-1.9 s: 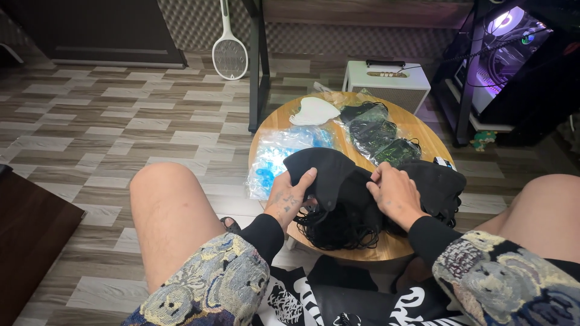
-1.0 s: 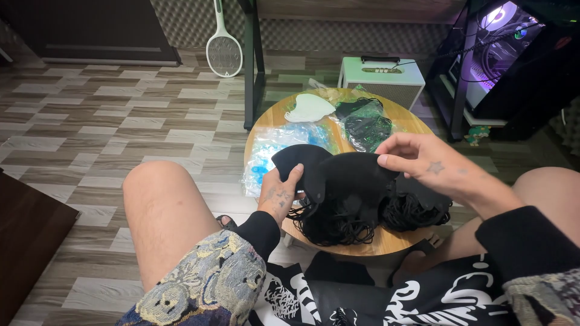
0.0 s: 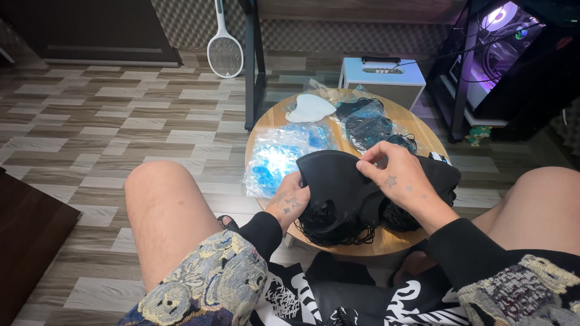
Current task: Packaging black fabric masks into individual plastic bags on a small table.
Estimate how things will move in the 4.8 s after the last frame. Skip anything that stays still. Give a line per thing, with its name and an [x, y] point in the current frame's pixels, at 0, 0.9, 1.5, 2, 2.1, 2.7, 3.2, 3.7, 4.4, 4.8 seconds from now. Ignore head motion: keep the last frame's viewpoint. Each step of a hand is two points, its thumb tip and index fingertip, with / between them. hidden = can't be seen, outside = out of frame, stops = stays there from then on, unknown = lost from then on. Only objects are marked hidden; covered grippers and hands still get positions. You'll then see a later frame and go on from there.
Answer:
stack of black fabric masks: [328, 168] [339, 181] [337, 180] [330, 177] [325, 175] [316, 168] [318, 170] [317, 170] [310, 167] [310, 169]
black fabric mask: hidden hidden hidden hidden hidden hidden [355, 185] [362, 178] [369, 160] [369, 189]
left hand: [332, 171]/[332, 171] [316, 149]/[316, 146] [303, 149]/[314, 148] [331, 167]/[329, 177] [321, 165]/[320, 175] [311, 163]/[310, 172] [314, 164]/[314, 172] [314, 165]/[313, 173] [309, 162]/[307, 170] [307, 162]/[304, 168]
right hand: [360, 166]/[362, 162] [354, 158]/[348, 156] [355, 159]/[345, 157] [343, 150]/[331, 148] [356, 146]/[342, 146] [355, 190]/[362, 172] [358, 192]/[368, 167] [364, 186]/[375, 167] [386, 157]/[381, 153] [396, 178]/[392, 172]

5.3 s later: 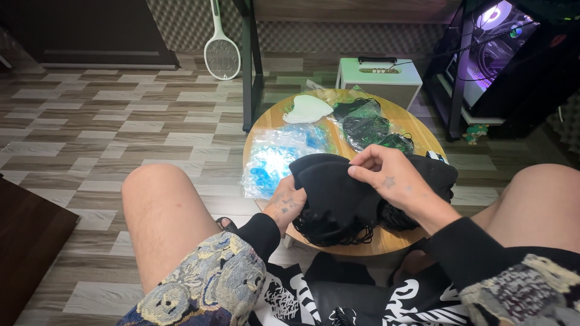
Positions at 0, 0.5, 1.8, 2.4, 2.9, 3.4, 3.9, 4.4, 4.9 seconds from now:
stack of black fabric masks: [317, 164] [330, 177] [337, 174] [317, 166] [315, 167] [316, 167] [310, 165] [315, 161] [322, 162]
black fabric mask: hidden hidden hidden hidden [350, 186] [361, 178] [378, 159] [334, 200] [331, 184]
left hand: [329, 170]/[322, 172] [310, 148]/[321, 162] [318, 153]/[325, 156] [314, 163]/[312, 173] [312, 165]/[311, 172] [313, 165]/[312, 171] [308, 161]/[306, 167] [313, 165]/[311, 172] [331, 170]/[327, 170]
right hand: [350, 172]/[352, 166] [347, 167]/[352, 163] [351, 151]/[343, 148] [356, 168]/[355, 167] [355, 194]/[365, 171] [369, 180]/[373, 168] [401, 158]/[399, 149] [353, 185]/[342, 184] [343, 169]/[350, 165]

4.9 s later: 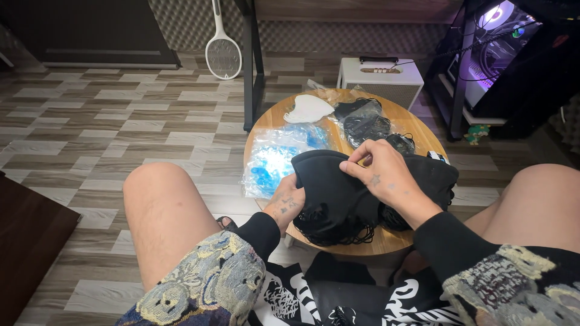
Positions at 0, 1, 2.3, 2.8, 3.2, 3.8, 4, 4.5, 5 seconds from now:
stack of black fabric masks: [323, 161] [337, 179] [331, 177] [320, 171] [311, 165] [306, 170] [307, 171] [307, 169] [313, 162]
black fabric mask: hidden hidden hidden hidden hidden [350, 181] [354, 180] [364, 160] [340, 187]
left hand: [332, 169]/[328, 170] [307, 149]/[310, 146] [333, 173]/[332, 180] [316, 166]/[312, 173] [306, 158]/[302, 161] [302, 163]/[299, 167] [301, 165]/[297, 169] [302, 164]/[297, 167] [318, 165]/[313, 169]
right hand: [344, 168]/[351, 164] [351, 157]/[346, 154] [338, 152]/[324, 149] [368, 155]/[356, 159] [360, 188]/[364, 174] [356, 192]/[367, 167] [363, 184]/[372, 172] [383, 157]/[381, 147] [357, 165]/[342, 166]

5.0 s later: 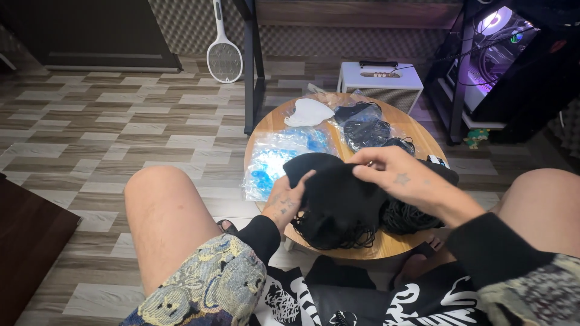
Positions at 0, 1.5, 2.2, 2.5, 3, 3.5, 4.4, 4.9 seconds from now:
stack of black fabric masks: [313, 166] [332, 184] [324, 177] [320, 176] [320, 175] [313, 173] [322, 174] [335, 187]
black fabric mask: hidden hidden hidden hidden [361, 191] [365, 174] [338, 190] hidden
left hand: [317, 168]/[313, 172] [303, 153]/[313, 156] [326, 170]/[321, 181] [318, 170]/[313, 182] [319, 170]/[315, 180] [313, 166]/[309, 176] [330, 162]/[333, 182] [328, 163]/[327, 178]
right hand: [356, 168]/[341, 170] [347, 171]/[338, 168] [357, 149]/[345, 157] [360, 186]/[362, 173] [359, 189]/[367, 174] [381, 169]/[382, 163] [349, 176]/[348, 168] [346, 167]/[343, 169]

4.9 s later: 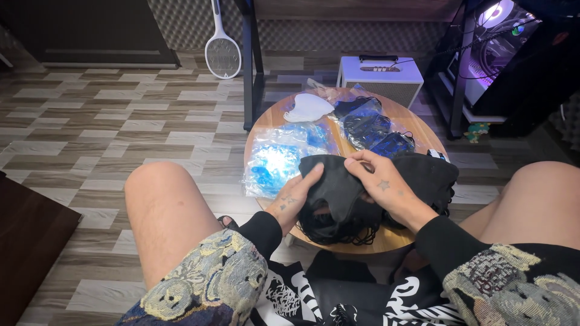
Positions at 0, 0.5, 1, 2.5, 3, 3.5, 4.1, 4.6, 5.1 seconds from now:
stack of black fabric masks: [335, 181] [334, 182] [335, 178] [359, 169] [317, 159] [343, 125] [386, 94] [356, 171] [392, 113]
clear plastic bag: [275, 167] [275, 167] [275, 167] [283, 162] [277, 160] [285, 146] [321, 93] [321, 151] [334, 161]
left hand: [329, 157]/[328, 173] [307, 152]/[315, 157] [326, 170]/[324, 168] [248, 149]/[255, 150] [267, 144]/[260, 145] [269, 146]/[260, 146] [265, 157]/[250, 158] [309, 124]/[306, 124] [330, 133]/[327, 126]
right hand: [346, 161]/[343, 163] [348, 165]/[338, 168] [350, 155]/[347, 158] [360, 169]/[370, 177] [321, 157]/[326, 164] [345, 124]/[346, 134] [386, 96]/[385, 104] [355, 174]/[358, 171] [390, 118]/[394, 115]

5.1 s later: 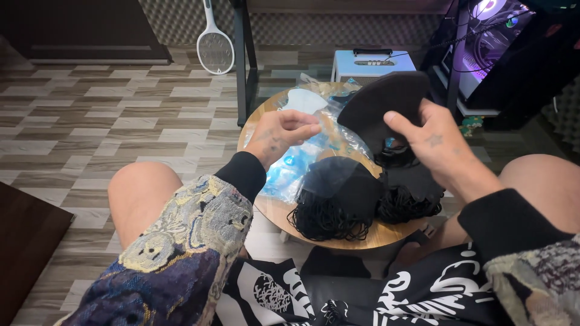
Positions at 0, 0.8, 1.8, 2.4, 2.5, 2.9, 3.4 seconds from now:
stack of black fabric masks: [382, 109] [369, 135] [343, 152] [342, 153] [342, 155] [347, 155] [354, 133]
clear plastic bag: [324, 158] [331, 162] [339, 155] [340, 155] [343, 156] [351, 155] [354, 138]
left hand: [321, 129]/[317, 122] [333, 135]/[337, 131] [356, 98]/[338, 61] [328, 142]/[316, 130] [334, 143]/[320, 131] [353, 139]/[335, 129] [340, 127]/[334, 118]
right hand: [381, 114]/[384, 111] [372, 138]/[366, 141] [359, 155]/[351, 148] [361, 157]/[356, 150] [355, 155]/[352, 148] [356, 144]/[356, 151] [406, 156]/[385, 162]

